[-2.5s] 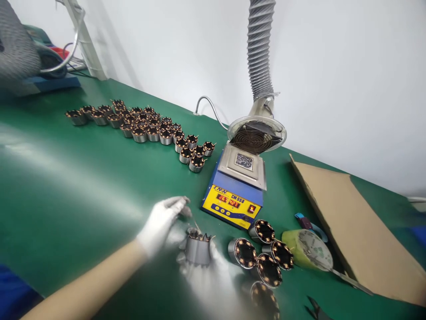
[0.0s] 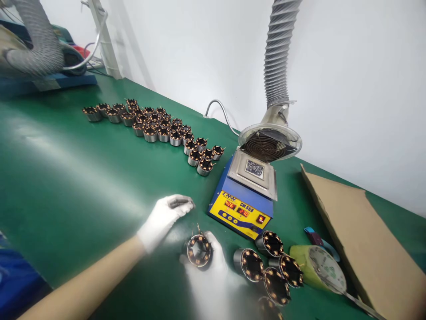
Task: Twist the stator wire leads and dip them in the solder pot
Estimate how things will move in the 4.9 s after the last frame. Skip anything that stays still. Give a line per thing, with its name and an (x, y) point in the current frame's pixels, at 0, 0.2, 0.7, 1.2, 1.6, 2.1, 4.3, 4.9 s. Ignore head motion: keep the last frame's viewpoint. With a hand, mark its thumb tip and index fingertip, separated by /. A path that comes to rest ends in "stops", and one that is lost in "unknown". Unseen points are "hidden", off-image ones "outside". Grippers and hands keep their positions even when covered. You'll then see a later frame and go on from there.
metal stator with copper windings and wire leads: (199, 251) (200, 250) (243, 253) (287, 163) (275, 160) (267, 163) (305, 177) (265, 165)
left hand: (195, 214)/(196, 208) (198, 229)/(201, 230) (186, 219)/(189, 220) (185, 235)/(193, 235) stops
right hand: (186, 257)/(203, 233) (186, 258)/(208, 231) (230, 257)/(234, 229) (272, 158)/(273, 155) (262, 156)/(266, 156) (256, 159)/(260, 159) (297, 184)/(300, 159) (270, 167)/(256, 162)

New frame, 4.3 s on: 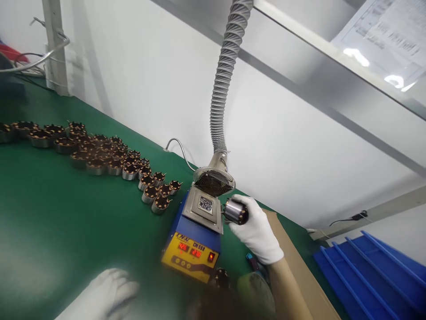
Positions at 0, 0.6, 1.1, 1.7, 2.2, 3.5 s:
metal stator with copper windings and wire leads: (236, 212) (211, 201) (209, 201) (209, 201) (209, 201) (231, 194)
right hand: (232, 218)/(232, 197) (215, 202)/(205, 198) (217, 201)/(203, 197) (217, 200)/(206, 198) (217, 200)/(206, 197) (223, 195)/(230, 192)

